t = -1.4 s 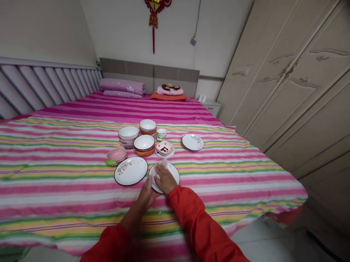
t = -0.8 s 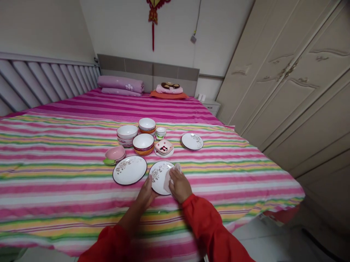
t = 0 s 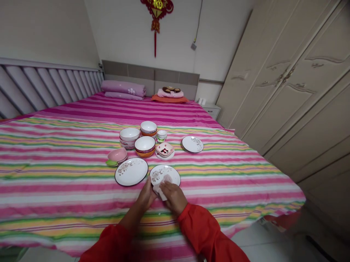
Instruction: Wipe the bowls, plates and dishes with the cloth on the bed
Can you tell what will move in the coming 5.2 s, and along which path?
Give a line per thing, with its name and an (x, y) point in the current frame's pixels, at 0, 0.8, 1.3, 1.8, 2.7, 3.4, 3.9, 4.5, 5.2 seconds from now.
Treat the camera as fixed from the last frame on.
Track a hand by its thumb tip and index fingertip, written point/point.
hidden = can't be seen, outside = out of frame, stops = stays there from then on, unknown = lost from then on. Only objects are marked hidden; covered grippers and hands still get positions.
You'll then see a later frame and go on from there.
pale pink wiping cloth: (162, 186) (180, 175) (158, 172) (164, 195) (153, 179) (166, 176) (156, 189) (165, 173) (162, 186)
right hand: (163, 194)/(156, 186) (179, 169)/(179, 172) (151, 174)/(152, 168) (165, 207)/(160, 194) (148, 182)/(146, 174) (166, 170)/(164, 166) (157, 198)/(151, 186) (166, 172)/(166, 166) (163, 187)/(160, 177)

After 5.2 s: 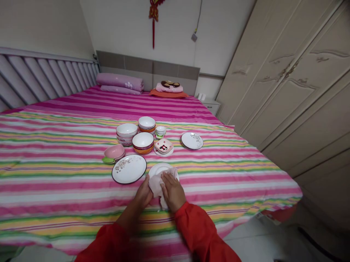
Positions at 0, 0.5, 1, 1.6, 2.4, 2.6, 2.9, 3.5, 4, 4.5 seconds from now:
white floral plate with dark rim: (164, 179) (164, 180) (165, 179) (163, 182) (162, 181) (162, 182) (163, 181) (174, 166) (167, 177) (168, 177)
pale pink wiping cloth: (161, 184) (167, 185) (153, 182) (170, 185) (160, 174) (167, 182) (165, 187) (184, 160) (187, 160) (155, 176)
left hand: (151, 174)/(159, 172) (151, 174)/(158, 171) (148, 174)/(155, 170) (151, 174)/(158, 172) (152, 174)/(156, 169) (151, 174)/(158, 171) (152, 174)/(158, 172) (148, 173)/(155, 170) (155, 174)/(159, 172) (157, 178)/(158, 175)
right hand: (162, 185)/(159, 175) (169, 185)/(168, 175) (150, 180)/(147, 172) (173, 183)/(172, 173) (161, 167)/(158, 163) (168, 179)/(169, 169) (166, 197)/(169, 178) (184, 163)/(182, 161) (186, 164)/(184, 163) (152, 186)/(153, 172)

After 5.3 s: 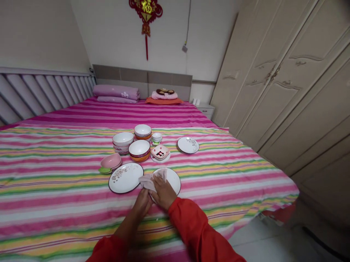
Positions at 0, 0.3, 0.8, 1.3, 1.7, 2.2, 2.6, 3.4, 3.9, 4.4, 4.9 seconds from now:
white floral plate with dark rim: (166, 184) (165, 185) (166, 185) (164, 185) (165, 185) (164, 186) (163, 187) (160, 186) (178, 166) (191, 148) (187, 144)
pale pink wiping cloth: (151, 180) (166, 190) (155, 181) (170, 187) (156, 181) (173, 186) (177, 168) (169, 178) stops
left hand: (154, 184)/(155, 179) (153, 182)/(158, 181) (153, 181)/(157, 179) (152, 182)/(157, 179) (153, 182)/(157, 179) (151, 183)/(157, 180) stops
right hand: (149, 193)/(149, 178) (170, 199)/(165, 186) (153, 191)/(151, 178) (177, 193)/(169, 183) (154, 191)/(152, 179) (177, 191)/(172, 182) (175, 168)/(174, 167) (175, 178)/(176, 189) (188, 167)/(189, 180) (195, 151)/(194, 154) (192, 147)/(192, 154)

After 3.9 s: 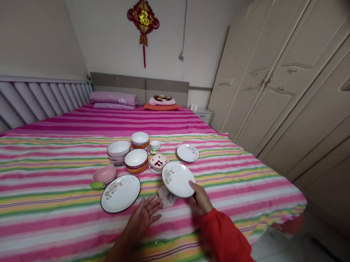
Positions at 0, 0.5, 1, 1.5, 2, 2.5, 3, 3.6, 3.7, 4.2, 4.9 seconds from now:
white floral plate with dark rim: (178, 179) (191, 157) (187, 152) stops
white floral plate with dark rim: (121, 193) (121, 193) (121, 193) (121, 193) (122, 194) (123, 193) (121, 196) (163, 195) (163, 199) (163, 196) (163, 199)
pale pink wiping cloth: (166, 196) (166, 196) (166, 196) (169, 192) (167, 193) (167, 193) (168, 193) (184, 189) (186, 190) (155, 189) (164, 192)
left hand: (146, 198)/(153, 193) (147, 198)/(154, 193) (147, 198)/(155, 195) (146, 197)/(155, 194) (108, 199)/(102, 197) (107, 200)/(108, 203) (103, 200)/(106, 197) (154, 203)/(154, 191) (154, 204)/(155, 192) (149, 194)/(153, 186) (152, 195)/(153, 187)
right hand: (189, 179)/(191, 194) (195, 160)/(195, 163) (193, 155)/(193, 162) (177, 178)/(182, 175) (167, 198)/(172, 181) (170, 199)/(170, 182) (170, 199)/(170, 182) (186, 187)/(182, 177) (188, 188)/(185, 178) (151, 200)/(151, 185) (165, 195)/(163, 182)

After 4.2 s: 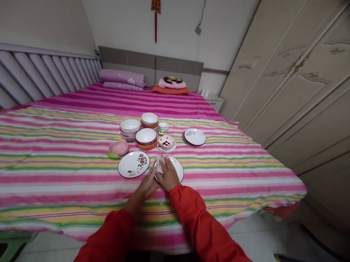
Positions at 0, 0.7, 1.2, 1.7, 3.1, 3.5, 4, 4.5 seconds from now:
pale pink wiping cloth: (161, 164) (170, 167) (168, 181) (163, 166) (168, 183) (174, 169) (161, 181) (170, 166)
right hand: (157, 172)/(158, 160) (170, 170)/(169, 159) (170, 190)/(164, 178) (161, 168)/(161, 157) (167, 190)/(162, 178) (172, 170)/(170, 162) (156, 193)/(156, 175) (168, 167)/(168, 159)

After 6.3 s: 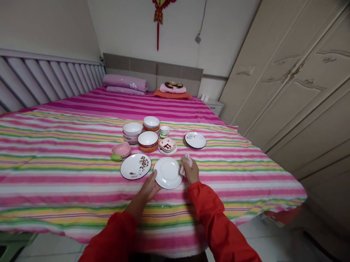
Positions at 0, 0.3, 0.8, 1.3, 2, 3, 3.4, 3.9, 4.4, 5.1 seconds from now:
pale pink wiping cloth: (186, 164) (167, 165) (159, 174) (174, 187) (154, 172) (173, 174) (155, 169) (162, 192) (170, 177) (167, 191)
right hand: (183, 160)/(183, 159) (166, 159)/(166, 159) (152, 181)/(149, 173) (177, 176)/(174, 168) (152, 168)/(150, 166) (174, 163)/(170, 160) (153, 165)/(152, 164) (162, 192)/(155, 181) (169, 167)/(167, 161) (168, 183)/(166, 173)

